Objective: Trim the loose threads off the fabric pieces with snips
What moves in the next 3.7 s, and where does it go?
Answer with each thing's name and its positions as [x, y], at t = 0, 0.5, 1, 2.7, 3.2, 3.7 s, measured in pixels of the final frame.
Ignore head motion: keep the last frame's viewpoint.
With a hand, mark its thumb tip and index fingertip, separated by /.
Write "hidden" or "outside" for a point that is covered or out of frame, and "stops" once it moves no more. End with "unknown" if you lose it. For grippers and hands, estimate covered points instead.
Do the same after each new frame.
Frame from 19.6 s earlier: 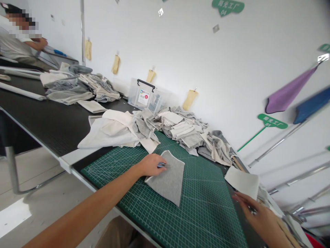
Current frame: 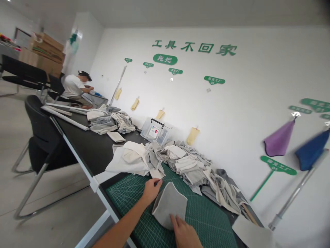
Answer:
blue thread snips: [158, 182] [161, 184] [162, 186] [165, 198] [165, 195] [165, 194]
gray fabric piece: [170, 206] [161, 171] [155, 149] stops
gray fabric piece: hidden hidden hidden [186, 148] [201, 144] [221, 157]
left hand: [161, 180]/[162, 181] [164, 184]/[165, 185] [164, 185]/[164, 185] [167, 198]/[168, 199] [169, 195]/[169, 196] [169, 194]/[168, 195]

